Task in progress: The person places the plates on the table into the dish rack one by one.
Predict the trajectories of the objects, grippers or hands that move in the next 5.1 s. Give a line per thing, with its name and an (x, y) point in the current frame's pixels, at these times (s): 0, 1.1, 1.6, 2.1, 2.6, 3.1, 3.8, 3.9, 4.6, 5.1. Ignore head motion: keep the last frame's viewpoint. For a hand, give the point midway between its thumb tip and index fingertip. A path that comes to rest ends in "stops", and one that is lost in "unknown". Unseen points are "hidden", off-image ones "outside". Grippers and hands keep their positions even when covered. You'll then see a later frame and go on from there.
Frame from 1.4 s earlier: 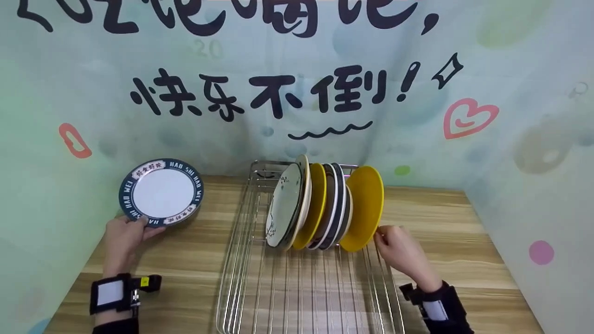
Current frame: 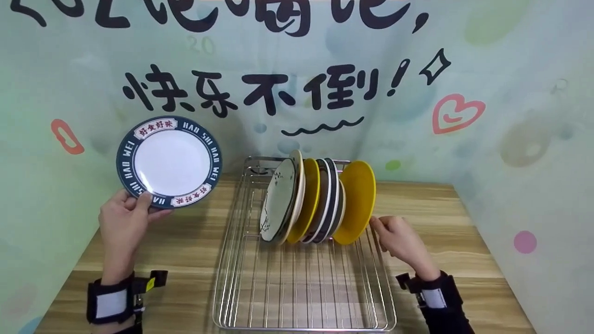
white plate with dark blue lettered rim: (169, 162) (211, 174) (233, 187) (243, 194) (251, 201) (263, 210) (265, 211) (265, 211) (282, 195) (284, 186)
left hand: (148, 183) (176, 190) (194, 199) (204, 203) (213, 208) (224, 212) (227, 217) (228, 217) (220, 218) (226, 238)
right hand: (373, 223) (348, 213) (318, 207) (300, 205) (297, 201) (297, 197) (297, 198) (297, 197) (311, 177) (312, 168)

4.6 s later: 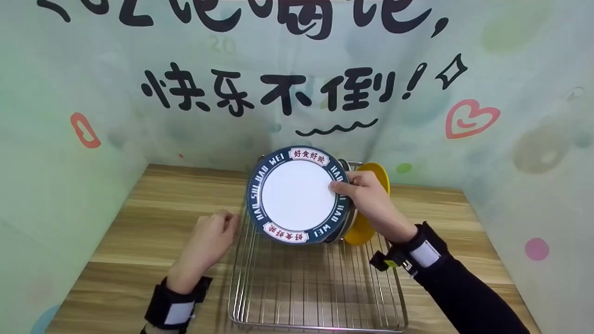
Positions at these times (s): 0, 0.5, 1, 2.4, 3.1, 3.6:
white plate with dark blue lettered rim: (298, 195) (300, 186) (294, 186) (275, 203) stops
left hand: (237, 215) (242, 234) stops
right hand: (327, 178) (328, 169) (310, 164) (280, 184) (278, 179) (283, 177)

